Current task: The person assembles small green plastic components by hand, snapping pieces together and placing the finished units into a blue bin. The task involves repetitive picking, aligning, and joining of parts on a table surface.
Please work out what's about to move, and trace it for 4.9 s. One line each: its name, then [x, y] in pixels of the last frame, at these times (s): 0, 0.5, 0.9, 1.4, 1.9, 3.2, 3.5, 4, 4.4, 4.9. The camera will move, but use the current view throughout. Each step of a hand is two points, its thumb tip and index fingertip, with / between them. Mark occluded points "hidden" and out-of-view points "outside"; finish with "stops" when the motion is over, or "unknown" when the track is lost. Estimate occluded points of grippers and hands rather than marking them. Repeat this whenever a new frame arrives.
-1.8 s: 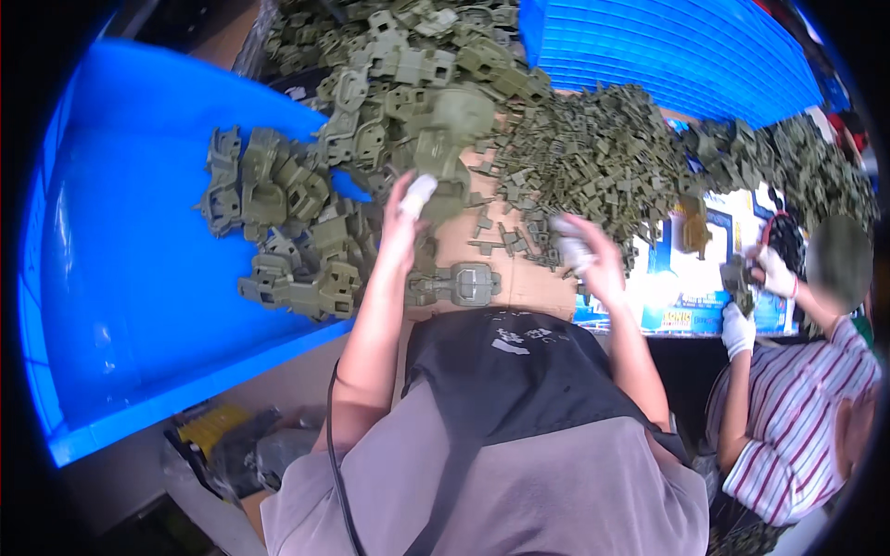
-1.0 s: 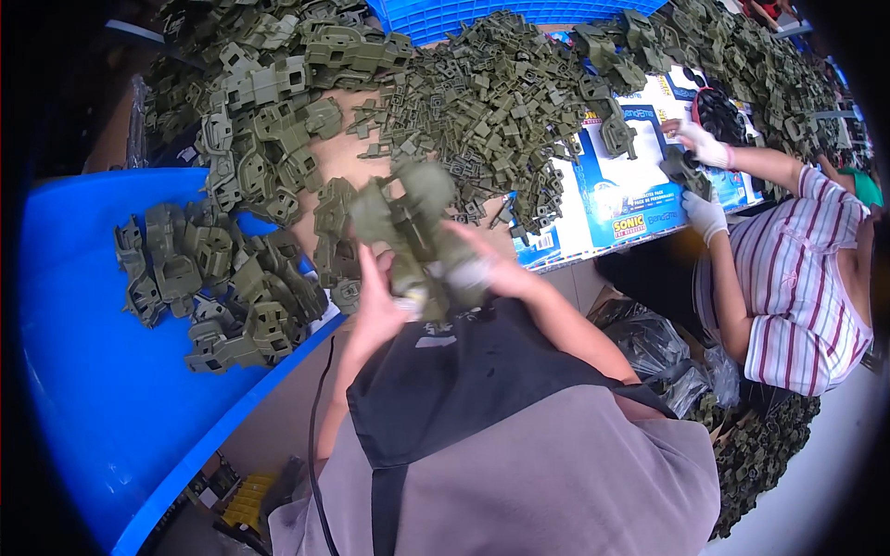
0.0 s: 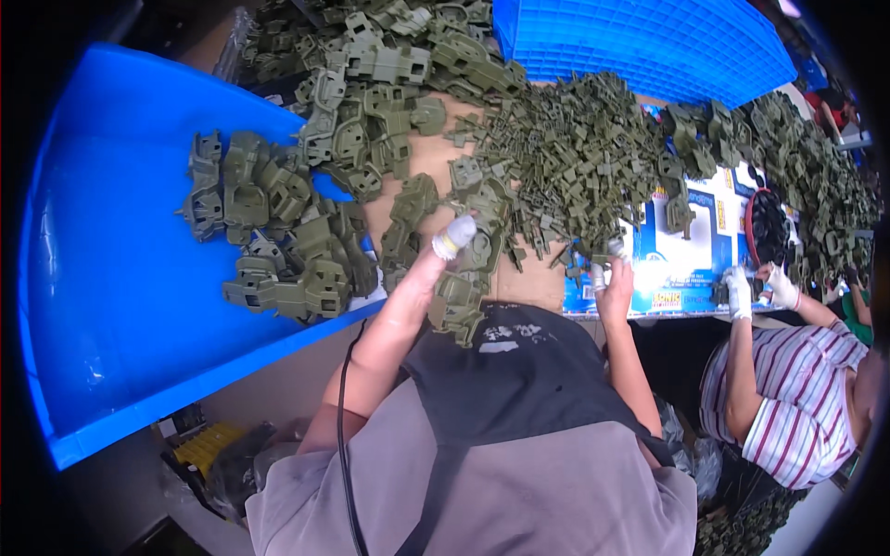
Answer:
green plastic toy body shell: [467, 264] [478, 275] [476, 278] [434, 254] [470, 280] [465, 224] [456, 227] [459, 238] [467, 236] [513, 310]
green plastic toy cover half: [470, 181] [470, 181] [470, 181] [470, 181] [470, 181] [485, 221] [466, 218] [467, 229] [476, 230] hidden
left hand: [466, 217]/[478, 208] [498, 268]/[509, 226] [505, 277]/[502, 242] [427, 218]/[434, 211] [466, 243]/[485, 250] [466, 224]/[461, 203] [472, 233]/[448, 200] [469, 248]/[439, 208] [449, 237]/[427, 199] [480, 319]/[518, 269]
right hand: [596, 269]/[606, 258] [558, 262]/[534, 243] [539, 259]/[522, 246] [519, 270]/[511, 252] [525, 320]/[505, 313] [500, 283]/[507, 216] [497, 290]/[498, 221] [495, 296]/[508, 218] [510, 276]/[512, 235] [527, 319]/[517, 278]

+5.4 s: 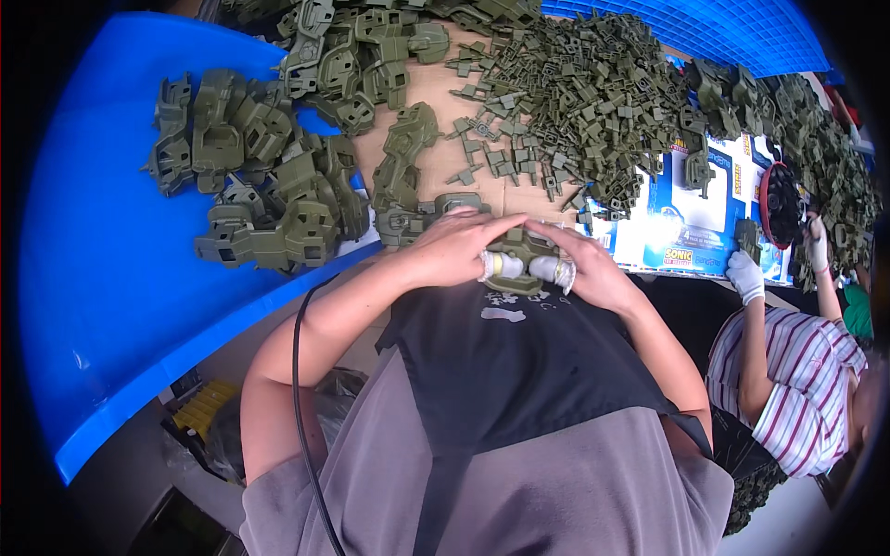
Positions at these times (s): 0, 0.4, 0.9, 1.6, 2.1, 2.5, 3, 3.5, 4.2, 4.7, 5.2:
green plastic toy body shell: [517, 259] [522, 250] [441, 268] [426, 294] [435, 235] [599, 168] [751, 90] [744, 80] stops
green plastic toy body shell: [403, 153] [403, 153] [403, 153] [403, 153] [403, 153] [403, 153] [412, 120] [487, 182] [448, 191] [485, 221] [483, 225]
green plastic toy cover half: hidden hidden hidden hidden hidden hidden [414, 106] [487, 167] [480, 133] stops
left hand: [492, 261]/[525, 214] [501, 267]/[519, 188] [477, 269]/[474, 208] [493, 206]/[440, 131] [457, 248]/[401, 146] [450, 180]/[407, 119] [413, 128]/[382, 109] [478, 233]/[450, 155] [430, 174]/[456, 168] [513, 214]/[525, 171] [503, 221]/[511, 186]
right hand: [536, 272]/[531, 230] [541, 265]/[536, 219] [484, 253]/[459, 205] [502, 220]/[516, 86] [565, 252]/[608, 183] [654, 213]/[650, 191] [740, 115]/[762, 101] [503, 232]/[509, 167] [584, 229]/[596, 221] [559, 213]/[552, 196] [563, 215]/[539, 189]

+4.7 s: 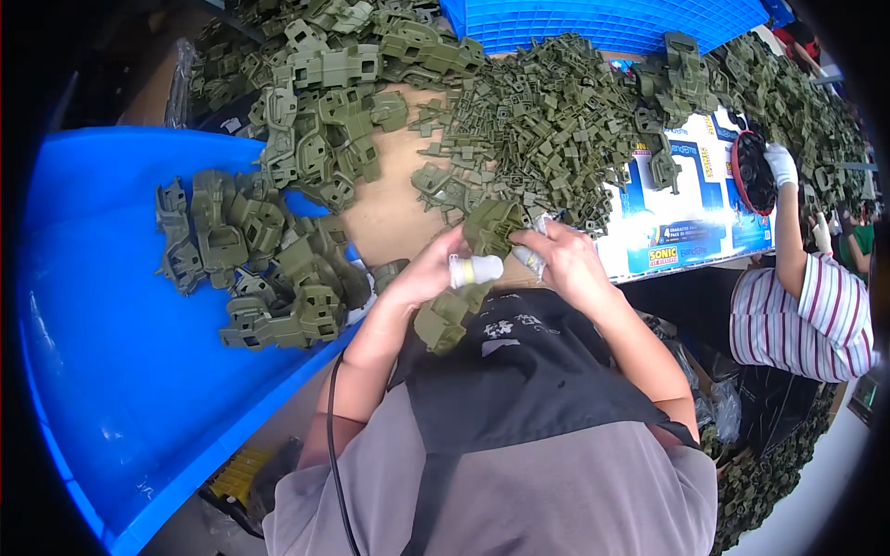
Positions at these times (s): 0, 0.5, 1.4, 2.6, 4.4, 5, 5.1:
green plastic toy body shell: [467, 275] [464, 280] [453, 268] [417, 247] [509, 302] [469, 294] [474, 294]
left hand: [489, 266]/[495, 222] [483, 272]/[485, 238] [438, 239]/[462, 240] [381, 232]/[402, 224] [472, 315]/[505, 264] [464, 317]/[453, 262] [459, 321]/[453, 268]
right hand: [532, 254]/[522, 240] [537, 254]/[510, 236] [563, 244]/[556, 228] [482, 217]/[473, 185] [531, 309]/[508, 274] [474, 325]/[462, 263] [467, 320]/[449, 264]

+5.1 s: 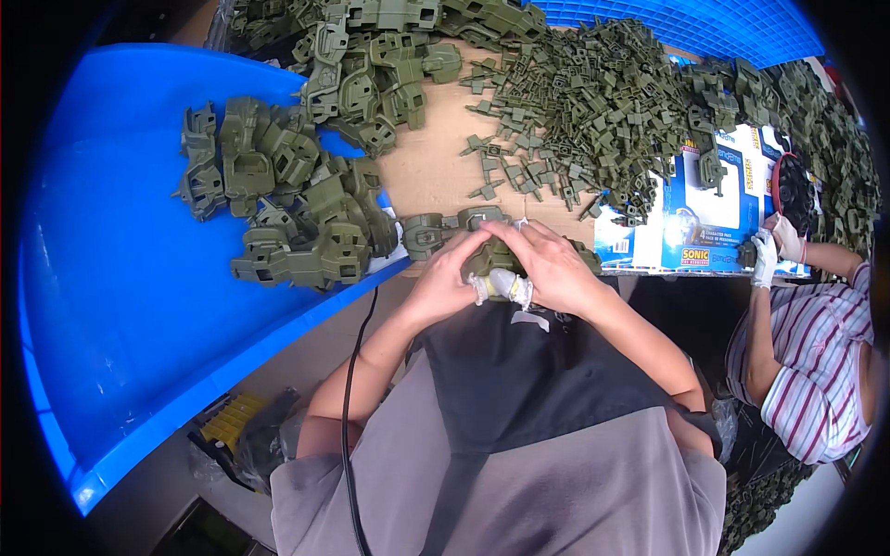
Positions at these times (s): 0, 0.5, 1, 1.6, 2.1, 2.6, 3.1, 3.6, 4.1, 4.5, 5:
green plastic toy body shell: [508, 259] [542, 219] [559, 238] [588, 169] [704, 82] hidden hidden hidden hidden hidden hidden
green plastic toy body shell: [448, 231] [448, 231] [448, 231] [448, 231] [465, 221] [510, 192] [444, 199] [478, 212] [511, 229] [508, 242] [494, 206]
green plastic toy cover half: hidden hidden hidden hidden [473, 222] [501, 182] [518, 159] [483, 107] stops
left hand: [491, 283]/[492, 227] [510, 255]/[449, 157] [522, 270]/[500, 172] [510, 211]/[475, 120] [465, 248]/[501, 196] [519, 230]/[458, 164] [464, 220]/[413, 161] [482, 187]/[486, 164] [524, 231]/[529, 179] [520, 246]/[527, 198] [483, 188]/[490, 171]
right hand: [501, 282]/[491, 221] [559, 226]/[568, 147] [582, 263]/[597, 180] [678, 206]/[660, 168] [707, 119]/[714, 82] [522, 235]/[528, 182] [530, 200]/[548, 152] [586, 206]/[590, 192] [591, 213]/[559, 188] [571, 214]/[552, 197] [590, 149]/[587, 107]

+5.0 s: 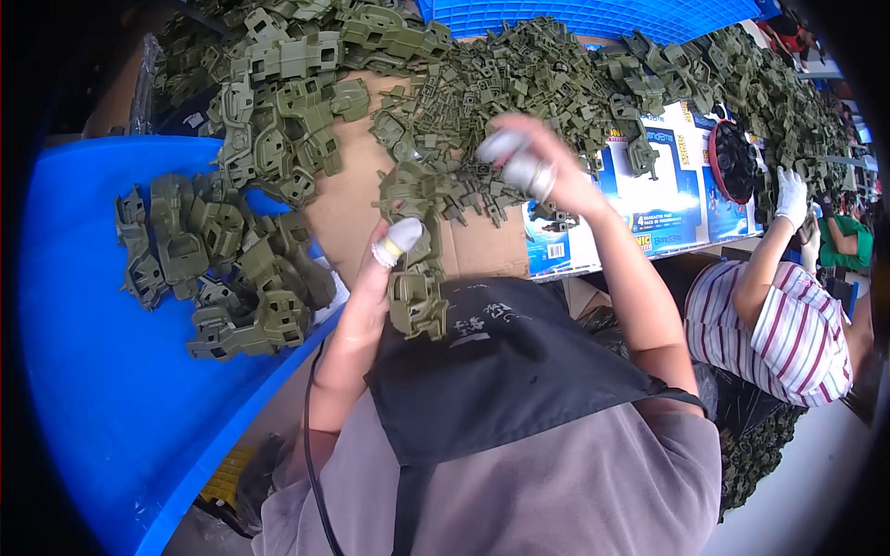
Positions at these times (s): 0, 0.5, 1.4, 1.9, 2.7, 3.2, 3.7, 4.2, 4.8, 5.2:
green plastic toy body shell: [413, 250] [420, 264] [430, 282] [370, 221] [376, 213] [384, 231] [431, 237] [439, 308] [430, 298] [435, 307]
green plastic toy cover half: [395, 139] [395, 139] [395, 139] [405, 158] [423, 178] [389, 214] [436, 225] hidden hidden hidden
left hand: [403, 231]/[410, 208] [418, 237]/[432, 234] [435, 257]/[441, 245] [353, 207]/[350, 202] [377, 205]/[378, 177] [402, 222]/[372, 193] [405, 257]/[305, 218] [445, 314]/[468, 266] [433, 314]/[417, 253] [420, 316]/[424, 263]
right hand: [505, 171]/[498, 127] [497, 283]/[489, 266] [473, 320]/[453, 322] [437, 189]/[451, 166] [443, 226]/[453, 165] [427, 281]/[441, 206] [485, 262]/[489, 206] [490, 309]/[477, 272] [455, 311]/[444, 248] [453, 306]/[415, 257]

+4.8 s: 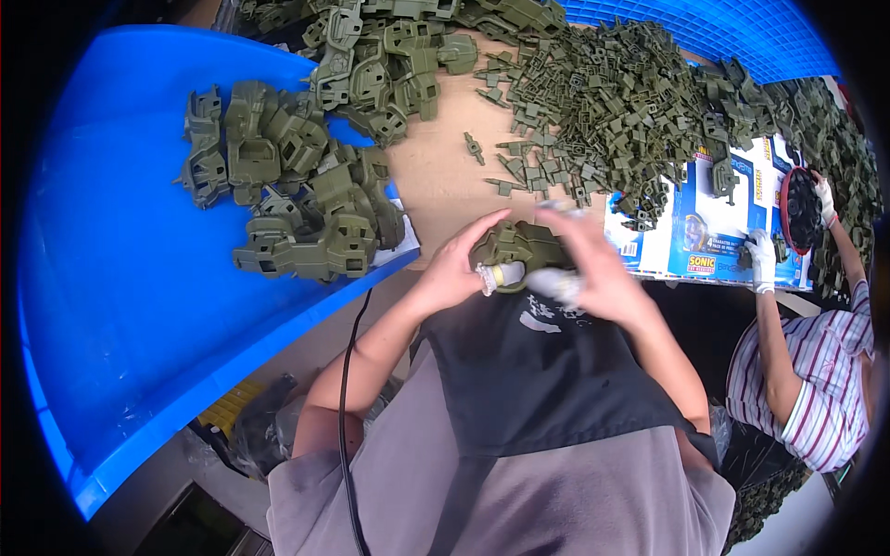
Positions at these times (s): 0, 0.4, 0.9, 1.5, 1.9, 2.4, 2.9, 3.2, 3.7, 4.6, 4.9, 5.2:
green plastic toy body shell: [517, 256] [525, 264] [546, 208] [599, 214] [789, 128] [772, 134] [776, 175] stops
green plastic toy body shell: hidden hidden hidden hidden hidden [421, 42] [514, 181] [476, 176] [488, 194] [516, 226] [517, 235] [504, 234]
green plastic toy cover half: hidden hidden hidden hidden hidden [423, 27] [534, 168] [548, 165] [517, 140] stops
left hand: [509, 277]/[506, 213] [495, 276]/[513, 222] [536, 238]/[523, 163] [554, 245]/[547, 158] [385, 58]/[320, 35] [420, 71]/[380, 37] [528, 235]/[463, 160] [480, 226]/[448, 157] [473, 174]/[492, 173] [541, 233]/[543, 177] [540, 242]/[544, 189] [524, 237]/[527, 187]
right hand: [536, 276]/[540, 210] [533, 273]/[507, 214] [564, 240]/[570, 152] [644, 252]/[653, 189] [788, 147]/[806, 151] [774, 165]/[782, 126] [536, 236]/[554, 171] [547, 223]/[560, 164] [660, 197]/[659, 178] [581, 209]/[573, 193] [581, 212]/[570, 195] [573, 221]/[556, 193]

